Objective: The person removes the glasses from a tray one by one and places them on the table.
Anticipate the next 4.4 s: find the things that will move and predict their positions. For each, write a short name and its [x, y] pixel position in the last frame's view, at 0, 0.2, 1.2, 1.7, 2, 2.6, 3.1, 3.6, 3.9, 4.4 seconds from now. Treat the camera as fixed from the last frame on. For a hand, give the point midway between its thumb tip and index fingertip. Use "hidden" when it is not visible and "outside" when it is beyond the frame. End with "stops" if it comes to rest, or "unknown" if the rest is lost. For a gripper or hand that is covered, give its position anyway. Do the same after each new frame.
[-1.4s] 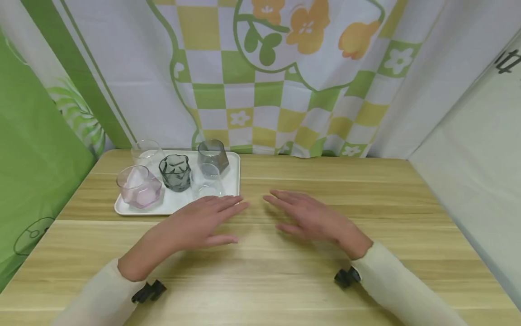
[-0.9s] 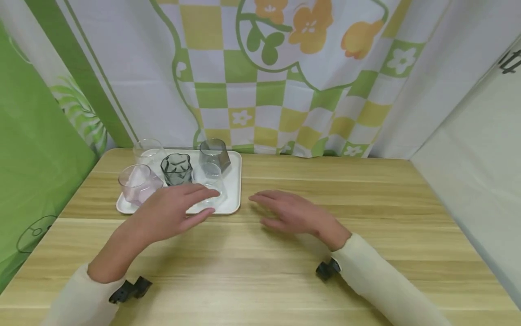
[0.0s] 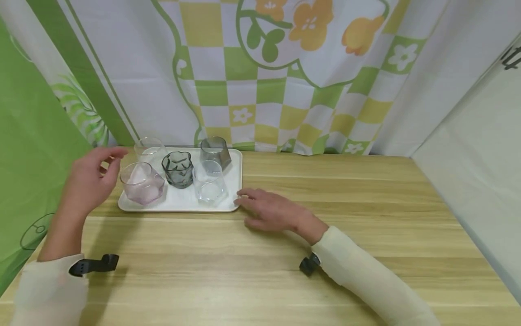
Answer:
white rectangular tray: [183, 179] [183, 179] [183, 179] [183, 179] [183, 180] [188, 181] [203, 182] [220, 184] [231, 185] [243, 186]
smoky brown faceted glass: [215, 153] [215, 153] [215, 153] [215, 152] [216, 153] [221, 155] [236, 156] [252, 157] [262, 158] [272, 159]
clear faceted glass: [210, 183] [210, 183] [210, 183] [211, 183] [210, 183] [215, 185] [231, 187] [250, 189] [261, 189] [273, 191]
dark green textured glass: [178, 169] [178, 169] [178, 169] [178, 170] [178, 170] [183, 171] [199, 172] [217, 174] [229, 175] [240, 177]
pink faceted glass: [142, 184] [142, 184] [142, 184] [143, 183] [143, 184] [148, 185] [165, 186] [185, 188] [197, 188] [209, 190]
clear thin-rimmed glass: [151, 152] [151, 152] [151, 152] [152, 152] [151, 152] [156, 152] [172, 155] [189, 155] [200, 157] [210, 158]
left hand: [129, 157] [124, 163] [134, 182] [133, 182] [134, 182] [140, 181] [157, 186] [175, 189] [186, 189] [195, 191]
right hand: [244, 210] [244, 211] [245, 211] [246, 210] [246, 211] [252, 213] [268, 216] [285, 217] [297, 218] [307, 220]

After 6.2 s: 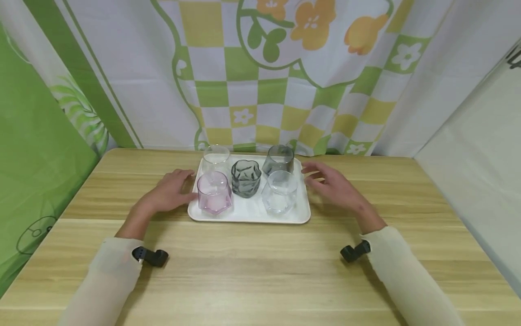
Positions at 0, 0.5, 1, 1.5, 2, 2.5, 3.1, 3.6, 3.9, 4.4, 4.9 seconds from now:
smoky brown faceted glass: [279, 160] [279, 160] [279, 160] [278, 160] [278, 160] [283, 158] [317, 157] [357, 164] [374, 168] [383, 172] [382, 173]
right hand: [307, 173] [298, 163] [292, 161] [287, 159] [284, 159] [287, 158] [321, 153] [361, 160] [377, 164] [387, 168] [385, 168]

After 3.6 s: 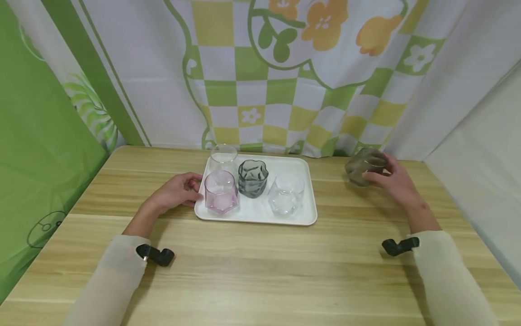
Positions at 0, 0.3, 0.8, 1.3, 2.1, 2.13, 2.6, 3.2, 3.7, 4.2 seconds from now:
smoky brown faceted glass: [366, 167] [383, 171] [393, 175] stops
right hand: [369, 163] [386, 167] [396, 171] [394, 171] [401, 170] [403, 169] [392, 164] [324, 177] [299, 185] [290, 186]

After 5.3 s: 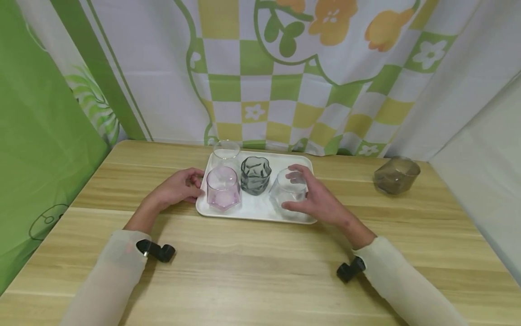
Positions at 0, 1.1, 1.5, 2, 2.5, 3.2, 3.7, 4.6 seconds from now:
clear faceted glass: [289, 191] [334, 175] [349, 171] [360, 170] [367, 169] stops
right hand: [288, 187] [333, 169] [350, 165] [362, 164] [368, 162] [369, 163] [370, 163] [363, 147]

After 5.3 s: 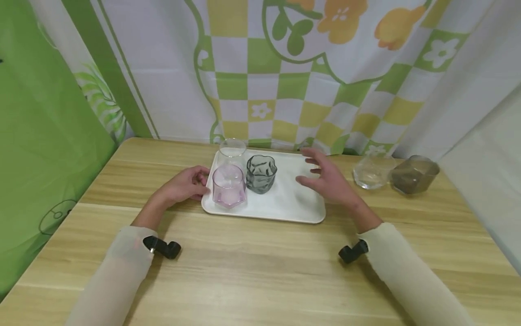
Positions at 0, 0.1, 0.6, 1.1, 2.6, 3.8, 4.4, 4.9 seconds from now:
dark green textured glass: [261, 174] [261, 174] [261, 174] [261, 174] [262, 174] [295, 174] [330, 178] [364, 186]
right hand: [303, 164] [295, 167] [277, 170] [270, 170] [265, 171] [298, 172] [332, 174] [368, 183]

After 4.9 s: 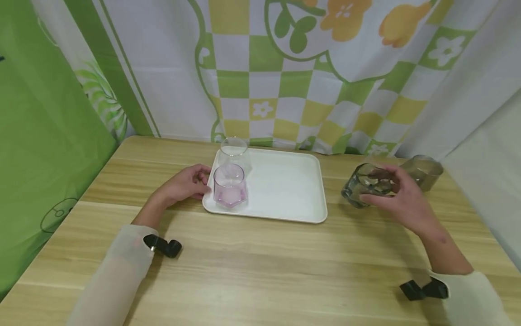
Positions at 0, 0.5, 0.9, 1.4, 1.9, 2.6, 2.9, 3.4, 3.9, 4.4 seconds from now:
dark green textured glass: [366, 186] [394, 195] [406, 197] [409, 198] [416, 201] [417, 203] stops
right hand: [371, 183] [400, 193] [410, 195] [415, 194] [421, 197] [425, 197] [423, 196] [430, 182] [385, 174] [320, 179]

